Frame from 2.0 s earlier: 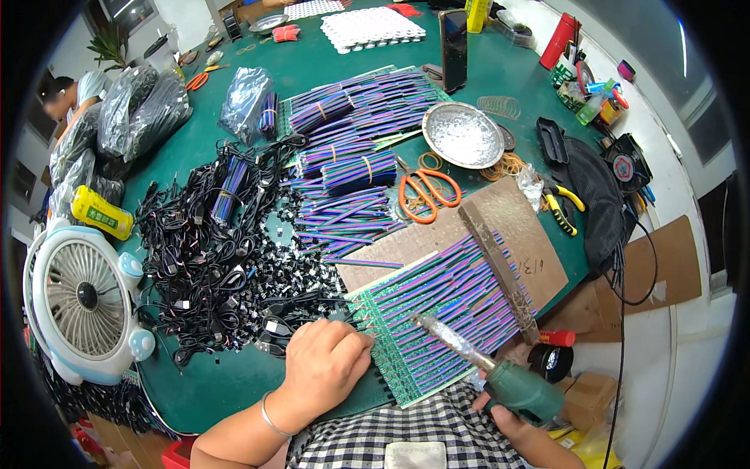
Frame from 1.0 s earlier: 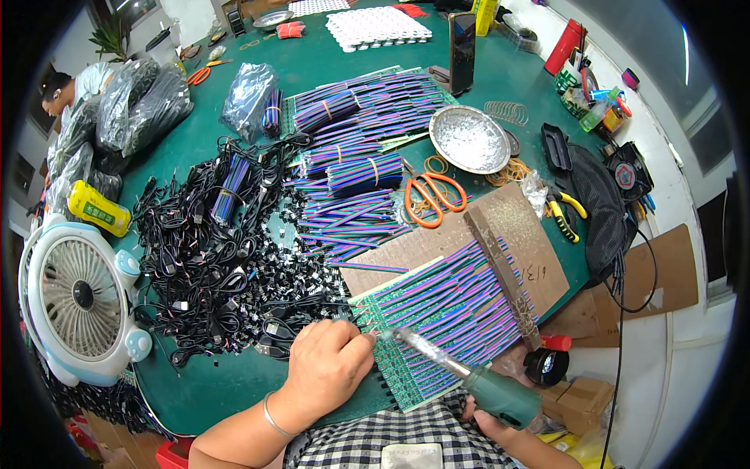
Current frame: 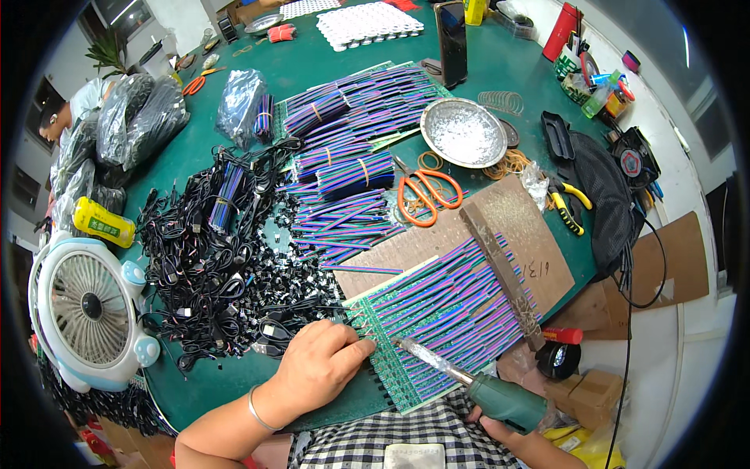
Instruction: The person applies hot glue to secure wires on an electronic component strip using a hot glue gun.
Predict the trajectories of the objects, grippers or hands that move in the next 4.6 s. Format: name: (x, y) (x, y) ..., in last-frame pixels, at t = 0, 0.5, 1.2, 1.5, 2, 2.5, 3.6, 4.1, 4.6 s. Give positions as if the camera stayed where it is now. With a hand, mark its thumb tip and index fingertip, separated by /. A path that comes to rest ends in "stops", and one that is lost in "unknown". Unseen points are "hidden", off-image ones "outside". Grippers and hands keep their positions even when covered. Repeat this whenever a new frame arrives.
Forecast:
green soldering gun: (495, 395) (491, 395) (501, 391) (493, 388) (486, 389) (487, 387) (586, 281) (526, 371) (497, 399)
black USB cable: (280, 339) (282, 334) (283, 331) (280, 335) (280, 334) (279, 335) (317, 334) hidden hidden
black USB cable: hidden hidden hidden hidden hidden hidden (249, 208) (254, 351) (280, 361)
left hand: (360, 357)/(370, 346) (358, 357)/(371, 345) (357, 359)/(371, 346) (358, 361)/(370, 346) (358, 353)/(370, 340) (356, 354)/(369, 342) (238, 201)/(240, 195) (345, 350)/(353, 326) (361, 364)/(374, 350)
right hand: (479, 420)/(477, 400) (473, 417)/(471, 400) (472, 413)/(474, 393) (474, 414)/(473, 390) (467, 417)/(468, 392) (468, 414)/(470, 389) (564, 324)/(577, 282) (505, 402)/(515, 363) (474, 424)/(475, 408)

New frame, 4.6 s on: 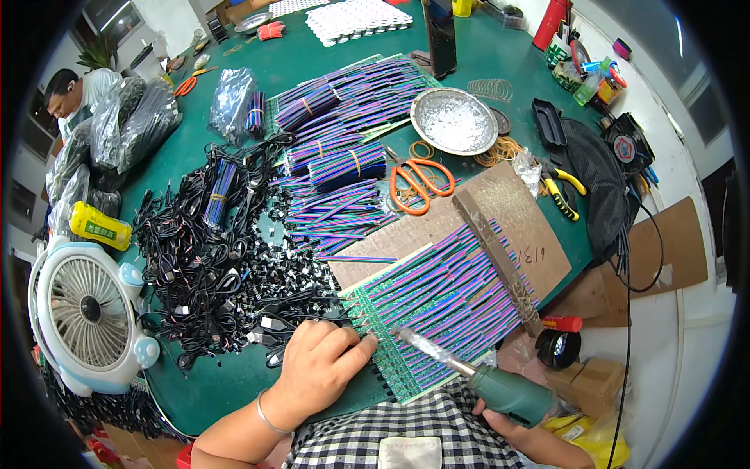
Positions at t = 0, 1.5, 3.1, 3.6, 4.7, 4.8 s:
green soldering gun: (498, 388) (496, 392) (517, 363) (517, 365) (495, 396) (493, 396)
black USB cable: (279, 356) (281, 356) (323, 346) (323, 346) hidden hidden
black USB cable: hidden hidden (215, 151) (202, 169) (284, 336) (284, 337)
left hand: (359, 356)/(371, 341) (361, 358)/(372, 342) (203, 163)/(197, 160) (168, 139)/(173, 132) (360, 363)/(374, 349) (360, 363)/(374, 349)
right hand: (476, 414)/(477, 399) (474, 417)/(476, 397) (499, 393)/(503, 361) (497, 394)/(499, 365) (475, 421)/(475, 401) (473, 421)/(473, 401)

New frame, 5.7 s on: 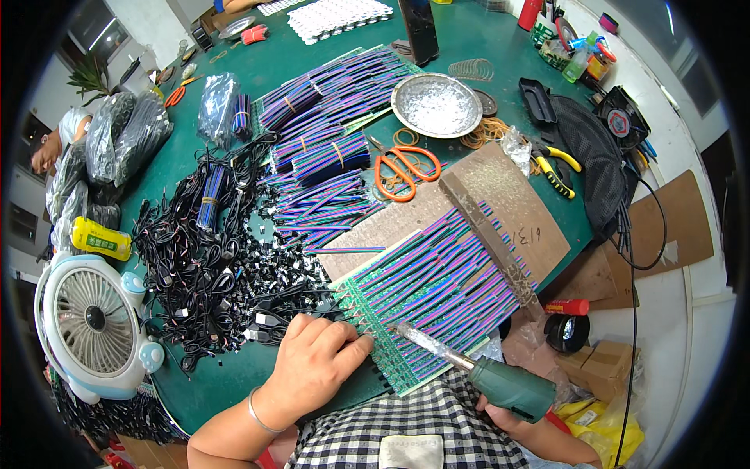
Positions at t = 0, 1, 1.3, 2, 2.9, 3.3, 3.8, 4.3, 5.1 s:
green soldering gun: (499, 382) (493, 382) (492, 384) (489, 384) (530, 342) (527, 347) (522, 387) (504, 390) (497, 389)
black USB cable: (281, 333) (276, 327) (276, 328) (277, 329) (317, 338) (317, 338) hidden hidden hidden
black USB cable: hidden hidden hidden hidden (207, 152) (184, 178) (276, 333) (278, 329) (276, 327)
left hand: (356, 354)/(367, 341) (356, 340)/(368, 339) (359, 349)/(368, 338) (359, 350)/(368, 339) (208, 150)/(201, 152) (174, 141)/(175, 136) (352, 367)/(373, 350) (356, 361)/(372, 346) (357, 357)/(369, 343)
right hand: (482, 407)/(480, 386) (480, 411)/(478, 388) (479, 411)/(480, 387) (480, 409)/(478, 389) (513, 378)/(516, 342) (509, 381)/(516, 343) (497, 417)/(498, 390) (484, 416)/(483, 397) (481, 412)/(481, 392)

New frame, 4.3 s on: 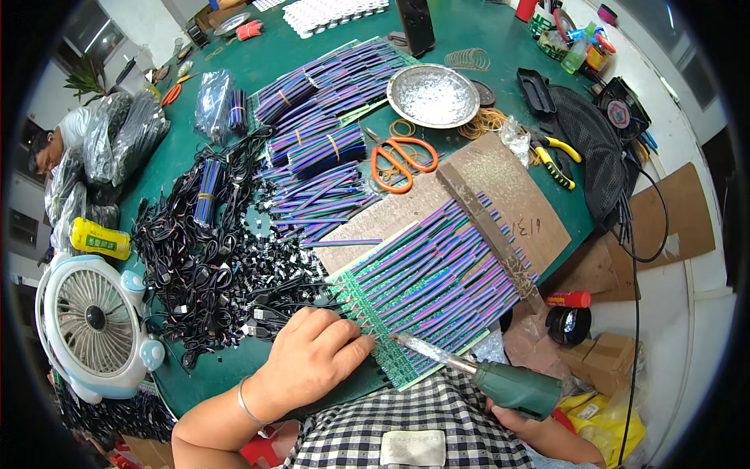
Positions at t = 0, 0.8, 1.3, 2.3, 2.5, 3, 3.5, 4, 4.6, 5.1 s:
green soldering gun: (505, 383) (498, 383) (495, 382) (516, 372) (514, 377) (496, 377) (526, 354) (524, 307) (438, 285) (469, 299)
right hand: (485, 410)/(483, 391) (481, 406)/(481, 386) (480, 407)/(479, 388) (492, 397)/(490, 380) (494, 402)/(492, 382) (482, 405)/(483, 380) (504, 385)/(505, 348) (505, 356)/(496, 310) (425, 351)/(417, 289) (451, 360)/(444, 297)

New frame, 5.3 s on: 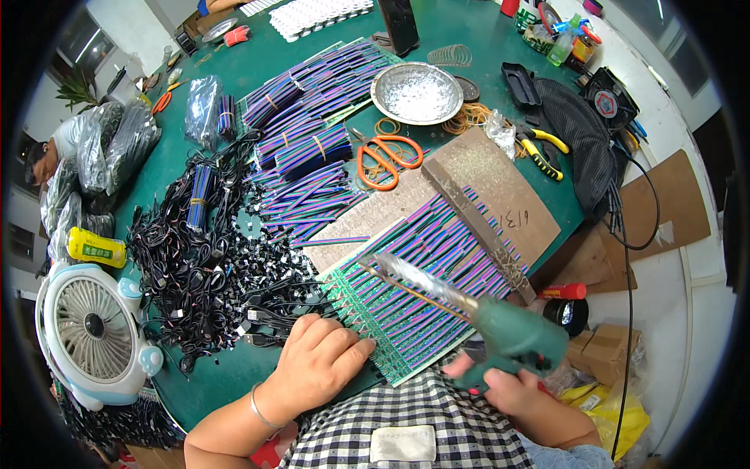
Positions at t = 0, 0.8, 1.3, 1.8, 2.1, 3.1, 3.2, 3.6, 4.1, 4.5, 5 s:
green soldering gun: (505, 327) (488, 379) (522, 350) (520, 241) (514, 226) (502, 238) (500, 238) (509, 242) (525, 363) (506, 376) (503, 376)
black USB cable: (272, 322) (282, 326) (282, 325) (289, 328) hidden hidden hidden hidden hidden hidden hidden
black USB cable: hidden hidden hidden hidden hidden (285, 296) (275, 346) (267, 345) (270, 346) stops
left hand: (359, 359)/(369, 343) (360, 357)/(372, 343) (359, 357)/(372, 343) (370, 356)/(376, 339) (297, 329)/(288, 312) (269, 312)/(290, 292) (343, 343)/(355, 311) (357, 347)/(358, 340) (364, 348)/(362, 342) (368, 347)/(364, 341) (364, 354)/(371, 347)
right hand: (485, 375)/(465, 332) (476, 409)/(478, 377) (506, 380)/(493, 347) (509, 287)/(492, 249) (511, 267)/(495, 238) (501, 282)/(480, 245) (501, 281)/(479, 245) (504, 288)/(485, 250) (506, 393)/(496, 367) (487, 403)/(483, 388) (487, 400)/(483, 383)

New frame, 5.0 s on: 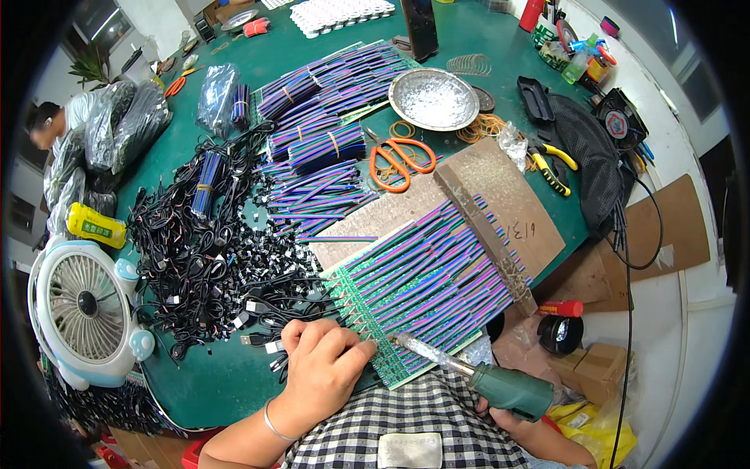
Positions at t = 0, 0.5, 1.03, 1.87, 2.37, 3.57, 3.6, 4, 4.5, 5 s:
green soldering gun: (499, 386) (493, 386) (506, 384) (492, 389) (521, 367) (522, 365) (524, 366) (521, 383) (504, 392) (499, 391)
black USB cable: hidden hidden hidden hidden hidden (313, 315) (332, 343) (281, 358) stops
left hand: (362, 355)/(370, 348) (361, 358)/(370, 348) (360, 357)/(371, 346) (364, 362)/(374, 349) (368, 363)/(379, 351) (291, 311)/(301, 300) (338, 346)/(348, 332) (361, 369)/(377, 346) (361, 369)/(372, 353) (361, 368)/(372, 354)
right hand: (481, 409)/(478, 392) (478, 411)/(475, 391) (486, 406)/(484, 389) (479, 411)/(479, 396) (505, 400)/(496, 367) (507, 394)/(504, 357) (508, 395)/(505, 359) (504, 409)/(502, 379) (485, 416)/(483, 397) (483, 414)/(480, 396)

